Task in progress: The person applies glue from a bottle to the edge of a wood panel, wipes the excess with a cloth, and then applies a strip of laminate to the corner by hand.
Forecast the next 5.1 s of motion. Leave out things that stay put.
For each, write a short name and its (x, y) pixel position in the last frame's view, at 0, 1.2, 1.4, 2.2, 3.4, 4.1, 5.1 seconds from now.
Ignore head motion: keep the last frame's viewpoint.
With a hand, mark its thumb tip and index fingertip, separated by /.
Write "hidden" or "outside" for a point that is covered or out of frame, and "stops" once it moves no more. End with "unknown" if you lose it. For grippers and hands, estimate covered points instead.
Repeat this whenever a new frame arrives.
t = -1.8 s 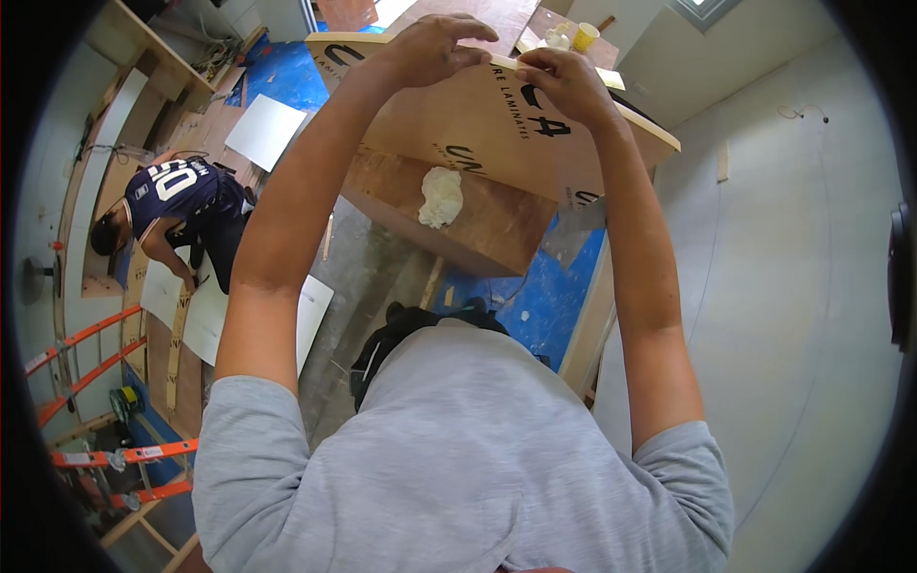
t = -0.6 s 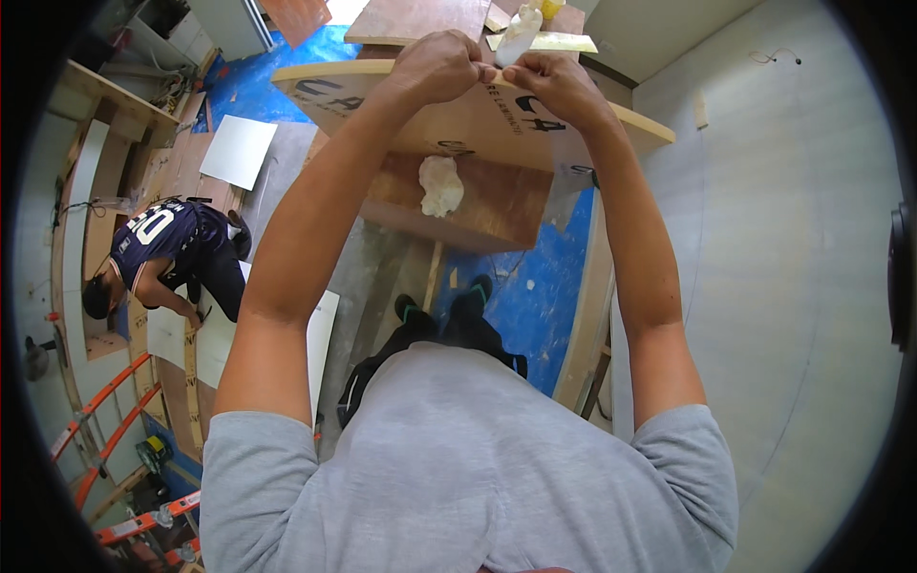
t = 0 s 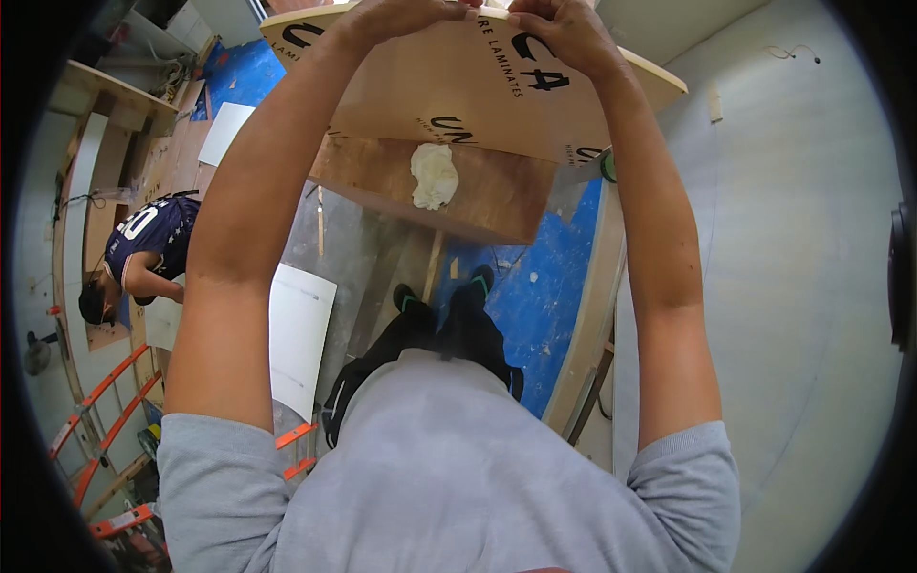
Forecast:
wood panel with printed laminate film: (466, 86) (434, 68) (431, 70) (396, 73) (379, 78) (355, 88) (428, 69)
thin laminate edge strip: (484, 11) outside (541, 17) (418, 5) (388, 14) (380, 14) (442, 3)
left hand: (469, 8)/(468, 3) outside outside/(376, 0) (276, 33)/(289, 18) (274, 22)/(269, 19) (274, 45)/(266, 27) (274, 33)/(276, 19)
right hand: (518, 18)/(512, 16) outside (425, 2)/outside (348, 11)/outside (322, 21)/(336, 12) (290, 27)/(292, 21) (461, 26)/(437, 3)

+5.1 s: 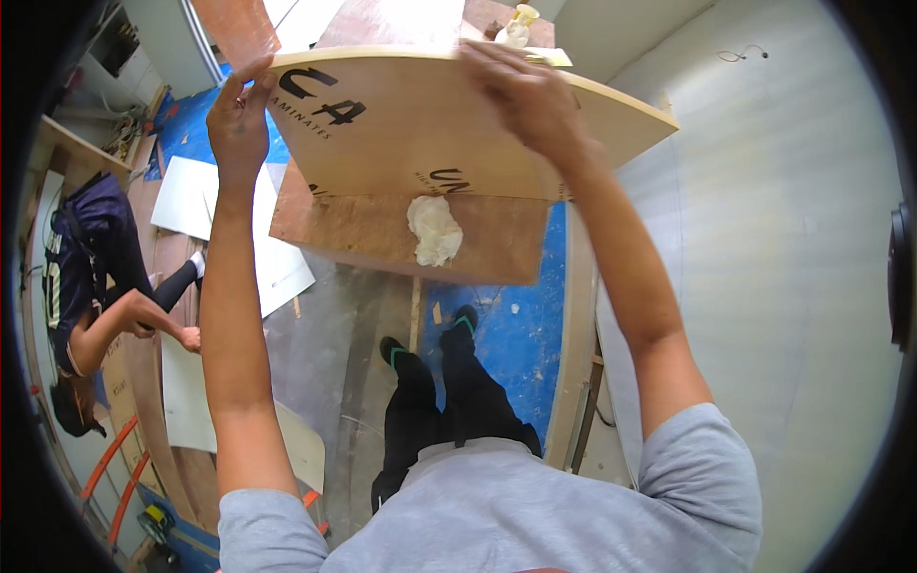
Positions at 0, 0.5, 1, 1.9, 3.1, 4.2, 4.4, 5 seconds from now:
wood panel with printed laminate film: (451, 123) (468, 135) (499, 139) (537, 144) (553, 148) (569, 157) stops
thin laminate edge strip: (466, 53) (481, 61) (509, 71) (569, 86) (590, 91) (599, 96) (603, 95) (611, 100)
left hand: (273, 76)/(274, 59) (454, 63)/(454, 59) (450, 70)/(438, 64) (544, 81)/(548, 76) (584, 100)/(581, 88) (587, 90)/(560, 93) (597, 94)/(567, 97) (613, 97)/(583, 96)
right hand: (485, 79)/(463, 53) (503, 72)/(497, 62) (546, 85)/(546, 55) (618, 116)/(614, 106) (641, 117)/(641, 109) (630, 106)/(641, 121) (631, 104)/(639, 120) (634, 108)/(631, 117)

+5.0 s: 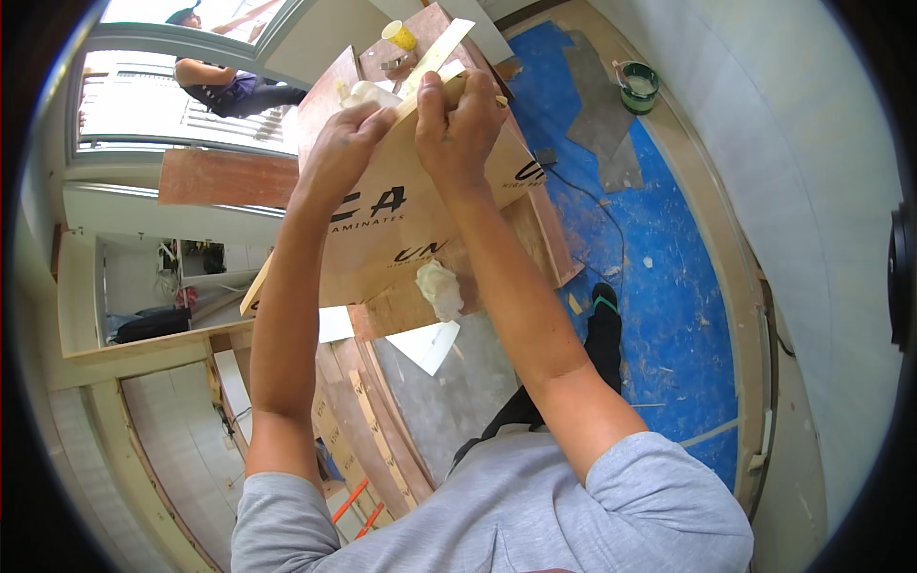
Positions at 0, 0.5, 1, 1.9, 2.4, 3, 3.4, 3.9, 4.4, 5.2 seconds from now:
wood panel with printed laminate film: (401, 206) (402, 206) (394, 211) (386, 218) (381, 220) (385, 230) (391, 219) (390, 226) (379, 225) (375, 226)
thin laminate edge strip: (396, 110) (402, 102) (399, 97) (389, 119) (382, 126) (314, 208) (310, 211) (312, 210) (301, 221) (363, 133)
left hand: (386, 111)/(383, 133) (397, 99)/(400, 113) (398, 98)/(396, 103) (381, 129)/(377, 125) (375, 141)/(379, 125) (386, 150)/(396, 127) (387, 155)/(398, 129) (391, 153)/(398, 129) (388, 139)/(381, 129) (352, 144)/(359, 146)
right hand: (417, 87)/(446, 81) (435, 72)/(441, 84) (444, 80)/(440, 47) (425, 86)/(432, 82) (426, 87)/(439, 84) (407, 98)/(440, 28) (418, 80)/(473, 34) (476, 48)/(474, 34) (399, 114)/(397, 104) (391, 114)/(396, 99)

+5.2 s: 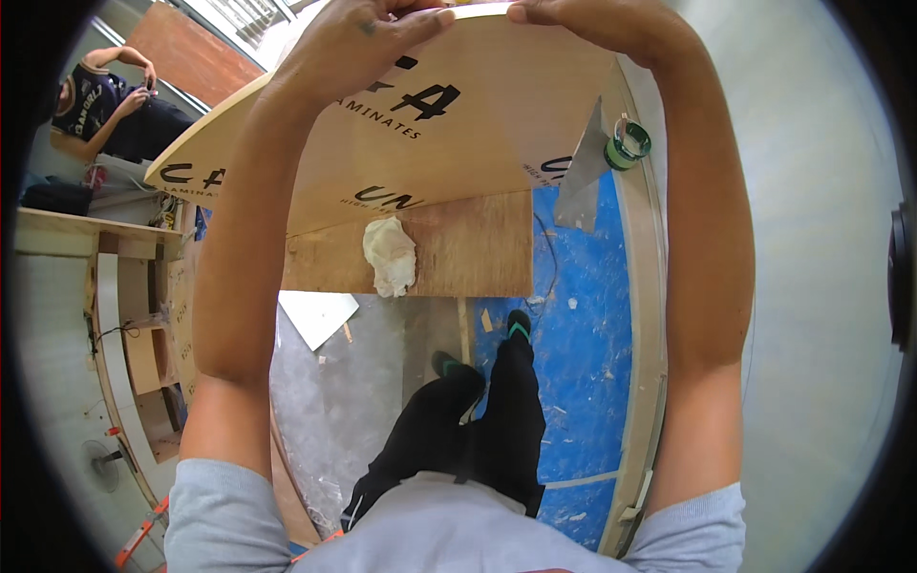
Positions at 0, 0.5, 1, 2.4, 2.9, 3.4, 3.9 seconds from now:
wood panel with printed laminate film: (394, 129) (389, 133) (406, 138) (368, 155) (366, 165) (358, 155) (352, 164)
thin laminate edge strip: (461, 11) (232, 105) (285, 75) (407, 38) (402, 39) (362, 51) (328, 62)
left hand: (448, 11)/(438, 24) (429, 21)/(425, 29) (444, 38)/(472, 18) (387, 46)/(398, 26) (373, 50)/(380, 38) (330, 66)/(340, 48) (318, 82)/(310, 76)
right hand: (515, 11)/(522, 4) (504, 1)/outside (521, 12)/(496, 8) (447, 37)/(438, 25) (425, 27)/(444, 17) (442, 32)/(451, 28) (418, 13)/(418, 5)

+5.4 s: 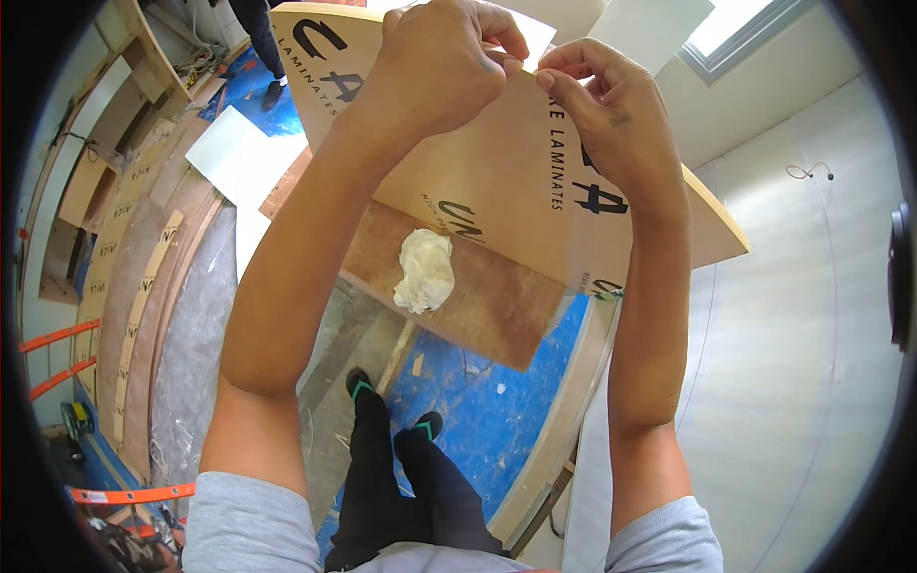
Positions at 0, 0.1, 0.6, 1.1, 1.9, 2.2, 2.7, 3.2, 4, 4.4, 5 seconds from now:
wood panel with printed laminate film: (487, 158) (482, 159) (475, 159) (468, 161) (460, 157) (453, 157) (447, 149) (443, 145) (426, 144) (425, 143) (408, 145)
thin laminate edge strip: (527, 69) (525, 69) (525, 74) (523, 72) (509, 67) (492, 53) (479, 54) (455, 48) (418, 47) (559, 103) (530, 89)
left hand: (496, 51)/(505, 48) (510, 63)/(507, 54) (504, 72)/(502, 61) (485, 61)/(493, 46) (443, 56)/(456, 42) (465, 59)/(477, 37) (443, 57)/(443, 30) (414, 43)/(419, 35) (352, 43)/(364, 34) (344, 54)/(359, 45) (331, 61)/(344, 43)
right hand: (547, 79)/(550, 75) (546, 81)/(547, 80) (545, 87)/(546, 84) (536, 87)/(553, 90) (537, 81)/(551, 78) (494, 47)/(504, 41) (485, 63)/(489, 50) (447, 56)/(456, 37) (407, 48)/(428, 26) (397, 48)/(404, 30) (389, 66)/(387, 53)

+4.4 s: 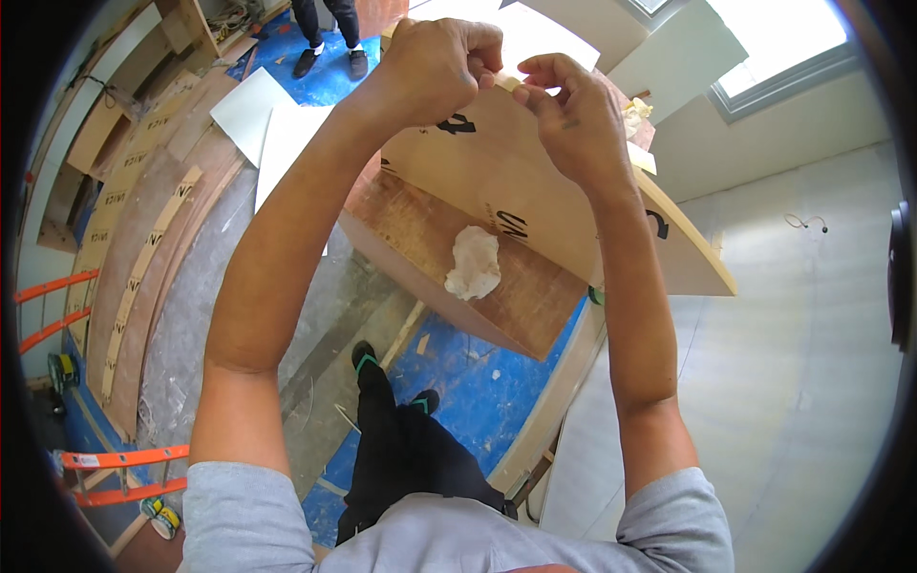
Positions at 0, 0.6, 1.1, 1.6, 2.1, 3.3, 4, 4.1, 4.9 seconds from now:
wood panel with printed laminate film: (527, 175) (519, 175) (510, 163) (506, 156) (491, 143) (564, 182) (617, 223) (619, 226) (635, 236)
thin laminate edge strip: (633, 172) (621, 162) (515, 78) (514, 79) (461, 53) (589, 122) (634, 169) (645, 176) (656, 206)
left hand: (469, 76)/(482, 72) (458, 80)/(477, 70) (441, 66)/(466, 47) (406, 31)/(413, 15) (406, 42)/(417, 26) (543, 41)/(522, 20) (670, 155)/(662, 101) (694, 146)/(680, 89) (738, 209)/(729, 167)
right hand: (524, 92)/(527, 74) (515, 106)/(516, 95) (526, 102)/(526, 90) (512, 89)/(521, 73) (450, 67)/(466, 51) (629, 205)/(640, 157) (665, 248)/(681, 208) (662, 254)/(675, 210) (673, 272)/(677, 250)

